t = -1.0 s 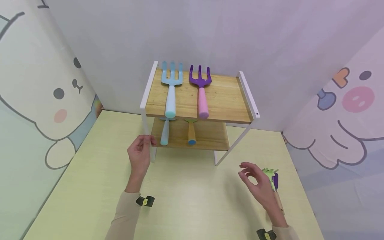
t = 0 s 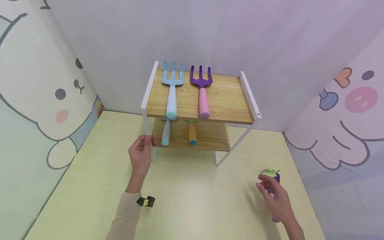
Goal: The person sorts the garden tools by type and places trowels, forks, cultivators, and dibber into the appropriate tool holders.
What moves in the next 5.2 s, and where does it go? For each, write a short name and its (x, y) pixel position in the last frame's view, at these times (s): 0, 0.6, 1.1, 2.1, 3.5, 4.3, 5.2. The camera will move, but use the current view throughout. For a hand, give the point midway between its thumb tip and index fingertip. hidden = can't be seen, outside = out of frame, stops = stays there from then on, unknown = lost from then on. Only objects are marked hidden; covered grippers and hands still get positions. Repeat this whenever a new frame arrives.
green hand rake with wooden handle: (276, 191) (276, 191) (275, 191) (275, 191) (273, 184) (270, 178) (263, 171)
right hand: (260, 184) (275, 191) (282, 195) (279, 200) (278, 193) (274, 189) (269, 184)

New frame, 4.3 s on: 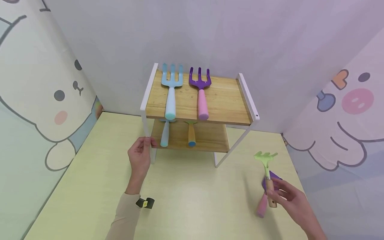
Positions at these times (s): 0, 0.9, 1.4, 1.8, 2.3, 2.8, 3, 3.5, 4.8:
green hand rake with wooden handle: (268, 179) (262, 172) (257, 170) (256, 164) (250, 153) (244, 138) (242, 134) (240, 123) (236, 108)
right hand: (273, 190) (268, 185) (264, 183) (263, 179) (258, 169) (251, 152) (249, 147) (246, 135) (239, 116)

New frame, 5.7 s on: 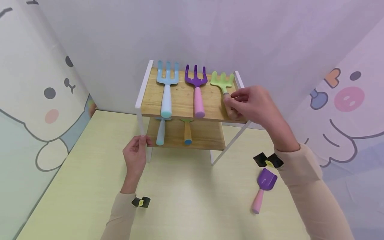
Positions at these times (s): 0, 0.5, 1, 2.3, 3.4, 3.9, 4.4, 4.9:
right hand: (229, 99) (228, 98) (236, 100) (240, 136) (243, 165) (247, 172) (250, 179) (255, 186)

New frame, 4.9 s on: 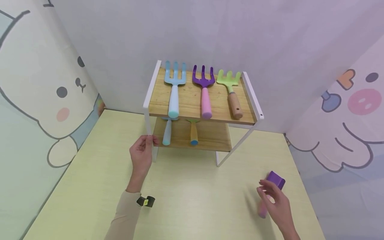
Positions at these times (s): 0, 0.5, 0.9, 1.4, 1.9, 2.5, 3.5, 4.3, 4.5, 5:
purple trowel with pink handle: (269, 193) (269, 193) (269, 193) (268, 193) (268, 194) (264, 192) (256, 190) (245, 188) (242, 186) (235, 182)
right hand: (262, 189) (268, 196) (270, 201) (269, 205) (270, 205) (266, 207) (259, 208) (249, 205) (247, 203) (240, 199)

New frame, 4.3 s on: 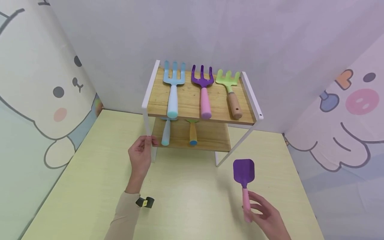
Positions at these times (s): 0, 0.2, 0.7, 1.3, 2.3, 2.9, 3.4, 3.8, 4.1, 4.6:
purple trowel with pink handle: (245, 188) (242, 186) (235, 183) (229, 177) (222, 158) (222, 147) (221, 137) (220, 132) (218, 129) (216, 126)
right hand: (249, 205) (246, 203) (240, 199) (233, 194) (225, 177) (225, 165) (222, 154) (220, 147) (217, 143) (214, 139)

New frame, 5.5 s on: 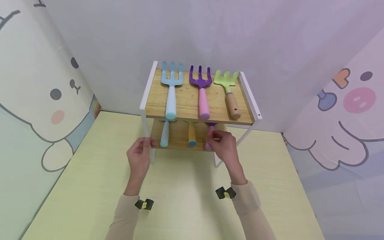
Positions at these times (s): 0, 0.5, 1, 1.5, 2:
right hand: (209, 136) (210, 133) (213, 130) (214, 134) (217, 139)

